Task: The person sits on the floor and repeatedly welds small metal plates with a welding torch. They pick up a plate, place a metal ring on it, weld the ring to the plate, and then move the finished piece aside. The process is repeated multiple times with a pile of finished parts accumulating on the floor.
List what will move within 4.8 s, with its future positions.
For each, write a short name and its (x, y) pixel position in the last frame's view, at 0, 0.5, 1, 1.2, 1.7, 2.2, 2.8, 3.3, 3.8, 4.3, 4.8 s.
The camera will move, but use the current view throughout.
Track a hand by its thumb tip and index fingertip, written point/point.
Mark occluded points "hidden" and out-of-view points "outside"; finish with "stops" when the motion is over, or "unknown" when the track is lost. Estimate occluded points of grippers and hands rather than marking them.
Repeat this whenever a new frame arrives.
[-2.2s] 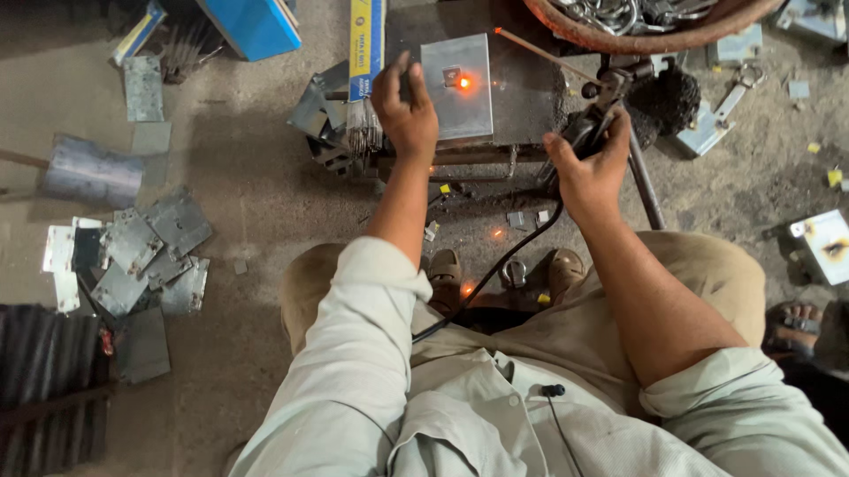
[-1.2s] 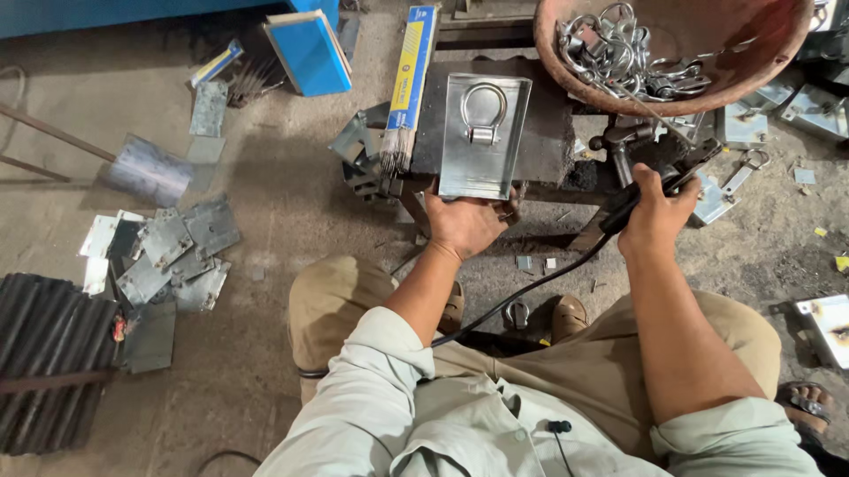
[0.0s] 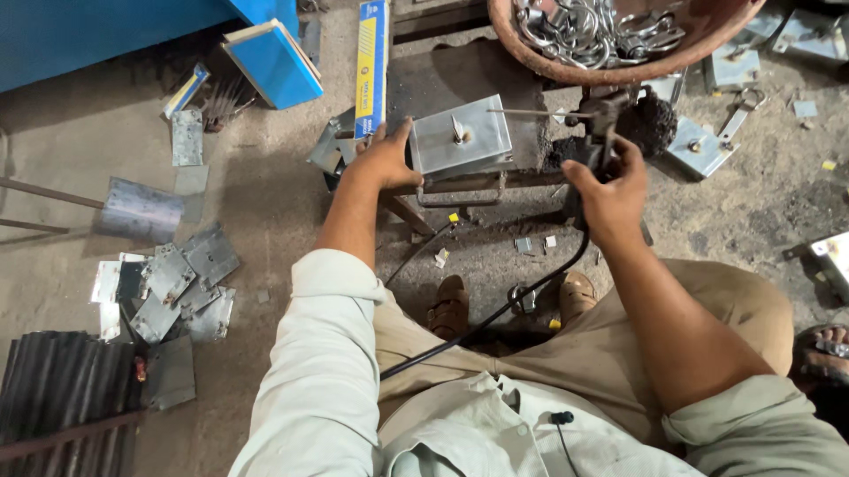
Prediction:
welding electrode holder with cable: (593, 156) (559, 161) (556, 159) (571, 167) (570, 170) (564, 159) (427, 230) (416, 211) (417, 211) (416, 210) (414, 202)
metal tray plate with attached ring: (460, 135) (466, 128) (460, 129) (470, 128) (465, 136) (437, 131) stops
left hand: (421, 187)/(406, 116) (419, 182)/(411, 115) (411, 177)/(411, 111) (421, 180)/(417, 115) (429, 192)/(424, 124) (427, 190)/(406, 133) (501, 281)/(504, 264) (501, 273)/(505, 257) (505, 271)/(515, 260) (505, 269)/(513, 254) (496, 304)/(496, 284)
right hand: (569, 164)/(602, 141) (532, 176)/(562, 149) (534, 175)/(554, 151) (542, 181)/(566, 155) (546, 186)/(567, 159) (546, 183)/(575, 137) (429, 243)/(418, 224) (420, 231)/(411, 209) (417, 230)/(407, 204) (416, 229)/(406, 201) (417, 220)/(414, 194)

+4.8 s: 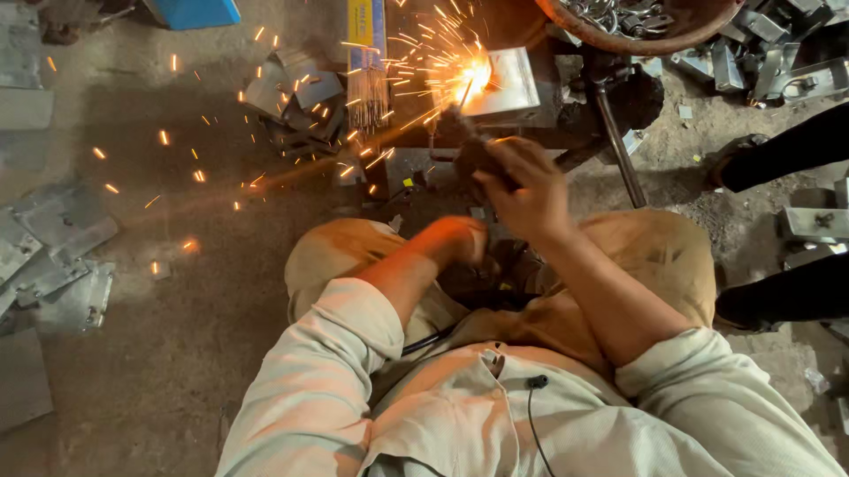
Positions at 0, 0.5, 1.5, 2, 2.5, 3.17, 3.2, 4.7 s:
welding electrode holder with cable: (478, 154) (749, 186) (675, 305) (688, 323) (692, 304) stops
metal tray plate with attached ring: (488, 83) (488, 83) (525, 62) hidden hidden hidden hidden hidden
left hand: (490, 270)/(484, 251) (462, 294)/(480, 278) (485, 120)/(510, 41) outside (589, 163)/(583, 137) (357, 222)/(356, 210) (347, 219)/(347, 210) (268, 101)/(263, 80)
right hand: (482, 173)/(494, 143) (812, 183)/(747, 175) (710, 307)/(689, 322) (718, 334)/(703, 346) (810, 344)/(791, 351) (633, 175)/(615, 195) (627, 175)/(610, 195) (609, 161)/(603, 163)

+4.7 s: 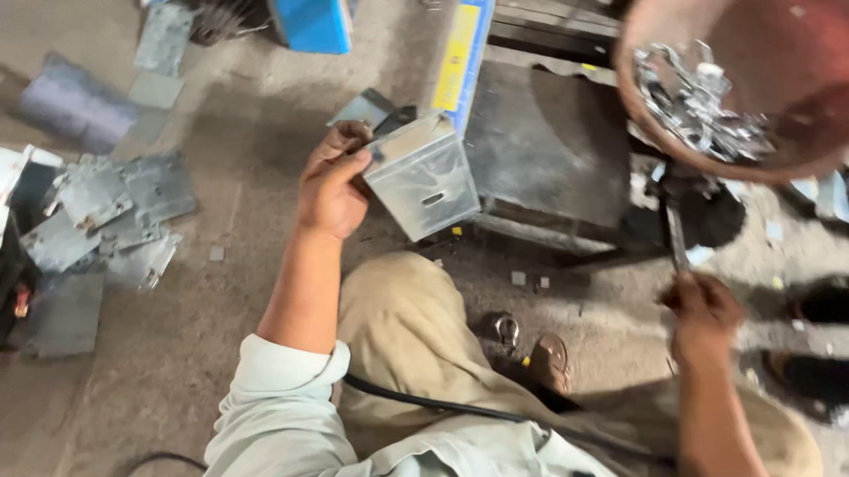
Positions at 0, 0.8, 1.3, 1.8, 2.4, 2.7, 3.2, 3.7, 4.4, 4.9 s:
slotted metal tray plate: (422, 179) (610, 229) (597, 201) (586, 228) (549, 220) (558, 217) (556, 223) (553, 212) (564, 233) (583, 182)
metal ring with tab: hidden hidden hidden (636, 197) (553, 176) (560, 178) (562, 183) (554, 184) (570, 214) (605, 189)
metal-handled hammer: (674, 228) (674, 228) (674, 228) (674, 228) (675, 228) (686, 226) outside (597, 270) (707, 284) (728, 243)
left hand: (363, 154)/(365, 134) (577, 198)/(581, 181) (746, 162)/(730, 137) (625, 190)/(633, 187) (558, 157)/(554, 153) (568, 161)/(564, 156) (568, 163)/(562, 161) (565, 172)/(556, 165) (575, 192)/(599, 179) (566, 153)/(569, 150)
right hand: (686, 275)/(678, 275) (603, 268)/(609, 250) (591, 265)/(597, 250) (648, 243)/(658, 229) (678, 260)/(713, 245) (679, 268)/(698, 251) outside (598, 324)/(613, 296) (681, 335)/(702, 313) (710, 295)/(750, 269)

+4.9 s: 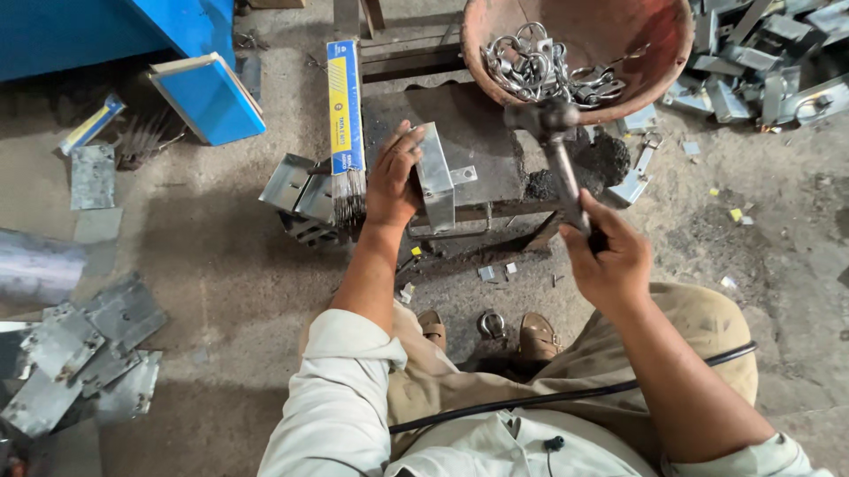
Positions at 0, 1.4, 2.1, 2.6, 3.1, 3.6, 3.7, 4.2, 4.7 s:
welding electrode holder with cable: hidden hidden hidden (758, 214) (527, 218) (517, 215) (515, 216) stops
metal ring with tab: (463, 175) (427, 157) (425, 160) (429, 159) (421, 166) (431, 162) (430, 162) (426, 162) hidden
metal-handled hammer: (566, 179) (582, 205) stops
right hand: (568, 228)/(584, 193) (638, 236)/(648, 217) (735, 312)/(716, 310) (776, 178)/(768, 170) (507, 222)/(535, 198) (484, 229)/(514, 207) (484, 232)/(514, 207) (484, 234)/(511, 209) (480, 232)/(506, 209)

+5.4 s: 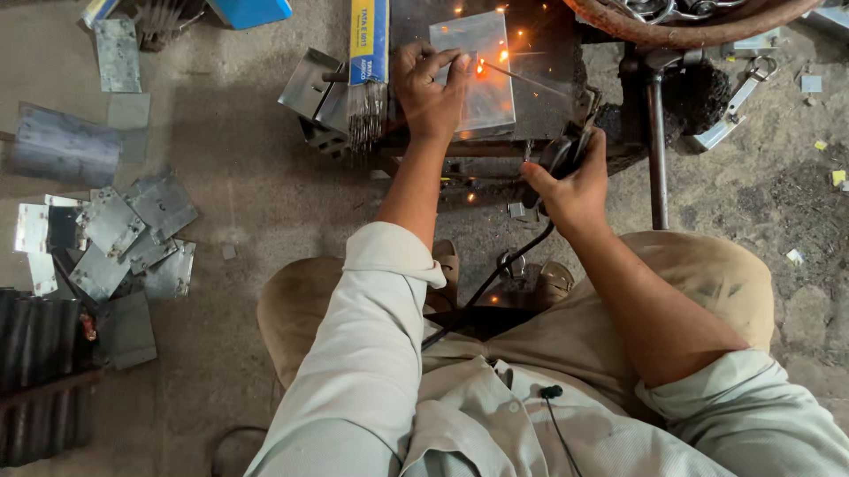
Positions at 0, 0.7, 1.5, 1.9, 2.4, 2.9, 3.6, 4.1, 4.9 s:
welding electrode holder with cable: (565, 154) (561, 150) (563, 152) (560, 149) (566, 145) (558, 149) (587, 136) (591, 133) (630, 150)
slotted metal tray plate: (472, 73) (474, 78) (474, 77) (474, 76) (476, 71) (473, 74) (475, 76) (463, 83) (457, 100)
left hand: (467, 60)/(459, 57) (461, 67)/(453, 56) (468, 67)/(457, 61) (468, 72)/(459, 62) (457, 64)/(448, 56) (465, 65)/(457, 58) (460, 59)/(454, 56) (512, 130)/(428, 103) (397, 167)/(490, 153)
right hand: (526, 166)/(567, 139) (524, 172)/(558, 146) (526, 168)/(563, 144) (523, 166)/(558, 140) (527, 161)/(565, 135) (525, 164)/(559, 136) (538, 148)/(585, 124) (558, 136)/(595, 116) (604, 143)/(642, 122)

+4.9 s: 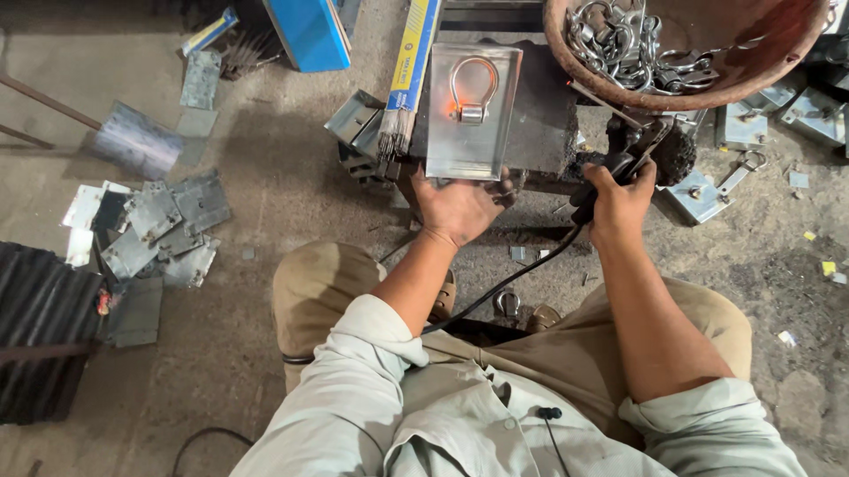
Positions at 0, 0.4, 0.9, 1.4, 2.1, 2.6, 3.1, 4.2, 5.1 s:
welding electrode holder with cable: (613, 174) (622, 172) (589, 163) (580, 168) (579, 166) (576, 167) (607, 145) (445, 195) (448, 200)
slotted metal tray plate: (472, 111) (481, 106) (492, 131) (495, 129) (499, 125) (497, 128) (497, 127) hidden hidden
metal ring with tab: (472, 87) (489, 86) (490, 128) (493, 127) hidden hidden hidden hidden hidden
left hand: (416, 160)/(494, 158) (430, 143)/(476, 144) (447, 178)/(442, 100) (448, 174)/(443, 99) (451, 171)/(446, 98) (453, 174)/(445, 99) (485, 162)/(477, 126) (511, 309)/(528, 287) (526, 297)/(544, 279)
right hand: (591, 166)/(623, 152) (598, 165)/(633, 150) (562, 175)/(596, 147) (553, 175)/(575, 146) (557, 177)/(572, 154) (553, 177)/(570, 153) (586, 157)/(624, 119) (450, 214)/(445, 186) (449, 213)/(447, 186)

